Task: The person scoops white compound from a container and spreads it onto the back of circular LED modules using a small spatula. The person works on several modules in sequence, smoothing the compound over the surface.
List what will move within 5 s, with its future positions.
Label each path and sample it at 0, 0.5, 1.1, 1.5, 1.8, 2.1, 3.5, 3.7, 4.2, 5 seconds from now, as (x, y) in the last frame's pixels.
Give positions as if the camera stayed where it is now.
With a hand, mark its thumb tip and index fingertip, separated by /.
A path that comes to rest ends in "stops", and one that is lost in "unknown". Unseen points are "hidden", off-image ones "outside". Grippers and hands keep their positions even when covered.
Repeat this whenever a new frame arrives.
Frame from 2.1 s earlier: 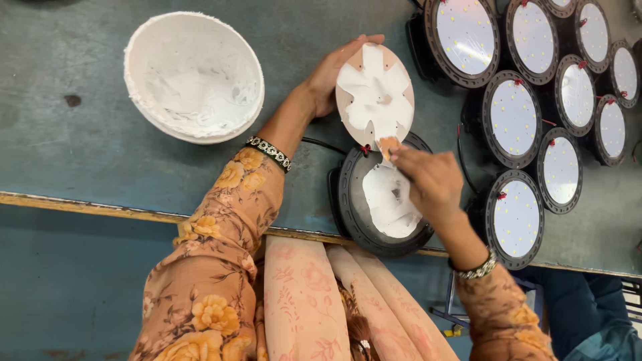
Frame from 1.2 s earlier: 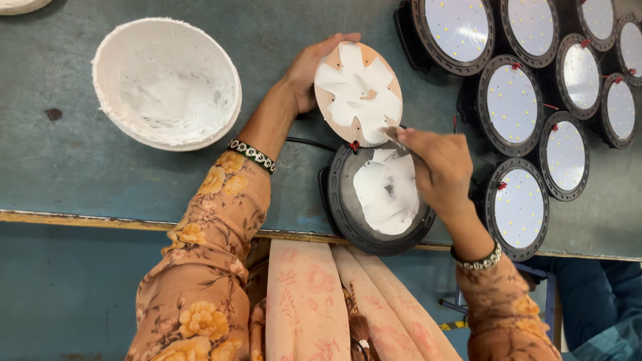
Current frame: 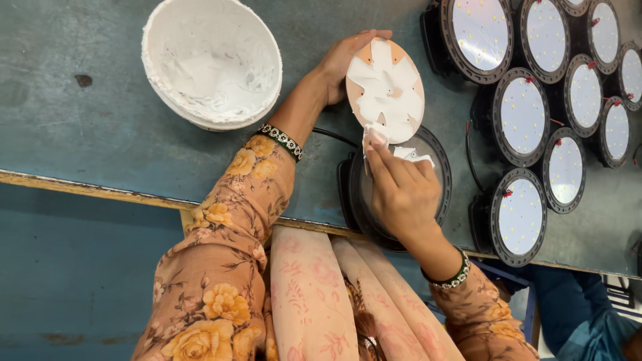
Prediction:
small metal spatula: (374, 140) (390, 90) (368, 98) (385, 134) (408, 89) (410, 63) (448, 72) (463, 96) (474, 82) (477, 89)
round white LED board: (385, 91) (386, 87) (386, 83) (386, 85) (385, 87) (387, 87) (389, 88) (389, 90) (397, 88) (404, 88)
left hand: (372, 33)/(392, 35) (373, 26)/(392, 29) (371, 21)/(393, 29) (371, 26)/(393, 30) (373, 25)/(395, 28) (372, 19)/(396, 28) (376, 20)/(402, 28) (376, 24)/(402, 30) (382, 24)/(410, 26) (388, 22)/(415, 24)
right hand: (374, 161)/(371, 145) (410, 100)/(401, 90) (386, 108)/(376, 94) (398, 142)/(382, 130) (424, 97)/(416, 89) (426, 71)/(423, 59) (466, 89)/(463, 76) (466, 98)/(468, 97) (472, 86)/(479, 85) (470, 96)/(480, 97)

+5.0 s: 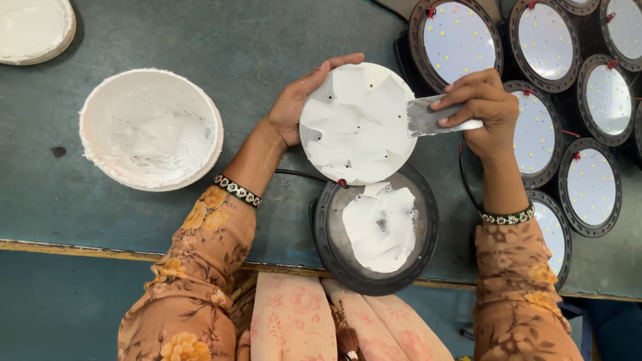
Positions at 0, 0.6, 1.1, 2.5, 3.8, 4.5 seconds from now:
small metal spatula: (439, 115) (430, 106) (399, 121) (391, 90) (384, 101) (262, 139)
left hand: (327, 63)/(361, 58) (328, 70)/(359, 66) (326, 74)/(355, 70) (321, 65)/(361, 71) (321, 66)/(361, 71) (323, 67)/(352, 60)
right hand: (434, 123)/(444, 123) (452, 113)/(447, 107) (423, 127)/(405, 119) (398, 94)/(395, 79) (396, 109)/(390, 94) (284, 141)/(254, 133)

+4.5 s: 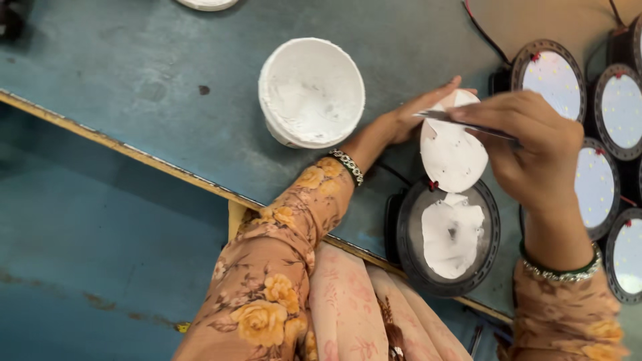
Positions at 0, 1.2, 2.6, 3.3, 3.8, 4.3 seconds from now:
small metal spatula: (461, 123) (371, 70) (506, 123) (496, 118) (502, 131) (507, 140)
round white LED board: (453, 142) (470, 157) (459, 146) stops
left hand: (453, 88)/(471, 90) (451, 94)/(458, 99) (463, 85)/(483, 101) (462, 86)/(479, 113) stops
right hand: (475, 131)/(465, 116) (406, 109)/(390, 102) (513, 132)/(509, 117) (502, 140)/(495, 123) (506, 155)/(500, 134) (508, 164)/(503, 144)

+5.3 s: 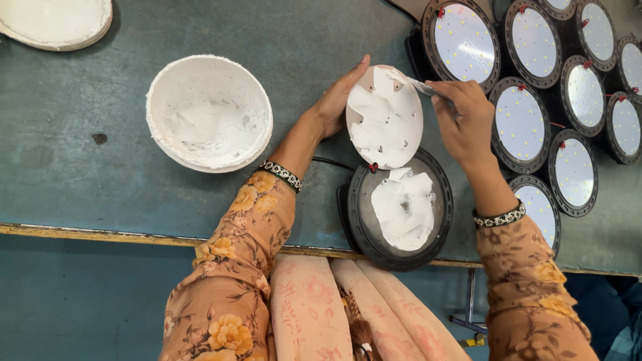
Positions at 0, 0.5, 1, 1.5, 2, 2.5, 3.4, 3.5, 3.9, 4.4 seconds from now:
small metal spatula: (421, 87) (413, 115) (415, 72) (406, 68) (376, 80) (376, 76) (373, 84) (380, 78) (392, 80) (399, 70)
left hand: (366, 59)/(394, 76) (366, 59)/(392, 78) (368, 57)/(394, 75) (361, 52)/(392, 60) (355, 48)/(393, 58) (354, 48)/(392, 57) (350, 49)/(388, 52) (351, 49)/(388, 52) stops
right hand: (435, 98)/(430, 84) (427, 122)/(420, 109) (415, 77)/(407, 66) (419, 75)/(409, 63) (396, 95)/(382, 80) (396, 90)/(382, 75) (396, 98)/(380, 87) (398, 95)/(382, 85) (409, 97)/(397, 88) (408, 79)/(398, 69)

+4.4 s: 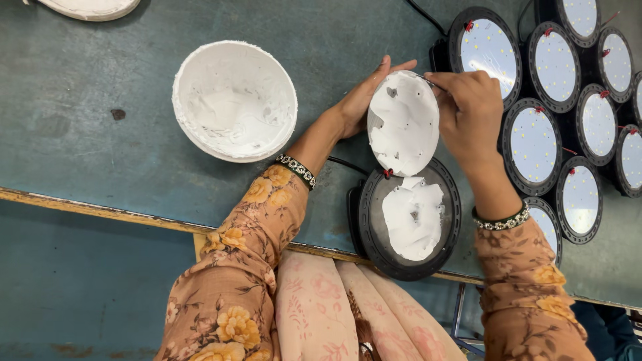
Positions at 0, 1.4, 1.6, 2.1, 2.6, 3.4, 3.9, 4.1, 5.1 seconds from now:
small metal spatula: (428, 80) (388, 94) (399, 125) (382, 111) (398, 169) (531, 242) (518, 255) (508, 256) (532, 280)
round white LED board: (403, 123) (402, 120) (401, 121) (400, 121) (399, 123) (421, 114) (427, 208) (422, 200) (412, 203)
left hand: (385, 56)/(415, 63) (382, 54)/(417, 60) (384, 54)/(418, 60) (383, 54)/(417, 64) (384, 57)/(418, 68) (429, 68)/(439, 65) (418, 246)/(453, 232) (408, 244)/(439, 231) (393, 230)/(422, 220)
right hand: (437, 90)/(428, 79) (395, 110)/(390, 95) (412, 131)/(404, 117) (400, 121)/(390, 106) (424, 175)/(404, 164) (540, 250)/(538, 246) (525, 262)/(526, 256) (514, 262)/(514, 258) (537, 291)/(537, 286)

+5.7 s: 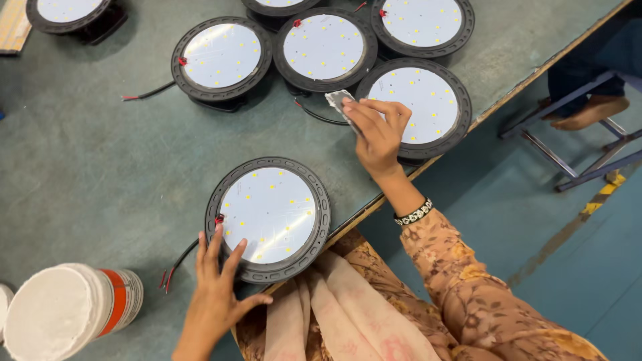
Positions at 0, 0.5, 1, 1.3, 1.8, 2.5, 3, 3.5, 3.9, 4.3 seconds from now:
small metal spatula: (343, 106) (403, 67) (461, 62) (455, 63) (491, 24) outside outside (578, 135) (549, 124) (486, 109)
round white LED board: (267, 215) (304, 193) (366, 153) (385, 139) (379, 142) (373, 140) (386, 127) (424, 65) (426, 56) (426, 56)
round black lamp housing: (267, 220) (303, 199) (364, 160) (383, 145) (376, 148) (371, 146) (385, 133) (424, 70) (426, 61) (426, 61)
black-rimmed round LED module: (413, 106) (458, 86) (466, 80) (471, 73) (482, 49) (475, 18) (483, 5) stops
left hand: (273, 301)/(243, 237) (306, 263)/(275, 203) (359, 225)/(338, 158) (374, 209)/(354, 143) (366, 205)/(344, 145) (361, 208)/(341, 144) (373, 191)/(366, 131) (415, 119)/(422, 74) (407, 97)/(393, 57) (240, 123)/(283, 96)
right hand: (354, 113)/(347, 106) (415, 80)/(414, 67) (461, 77)/(464, 65) (459, 79)/(457, 69) (494, 38)/(500, 27) (498, 4)/outside (552, 4)/(554, 4) (590, 141)/(598, 137) (566, 136)/(570, 128) (492, 116)/(488, 107)

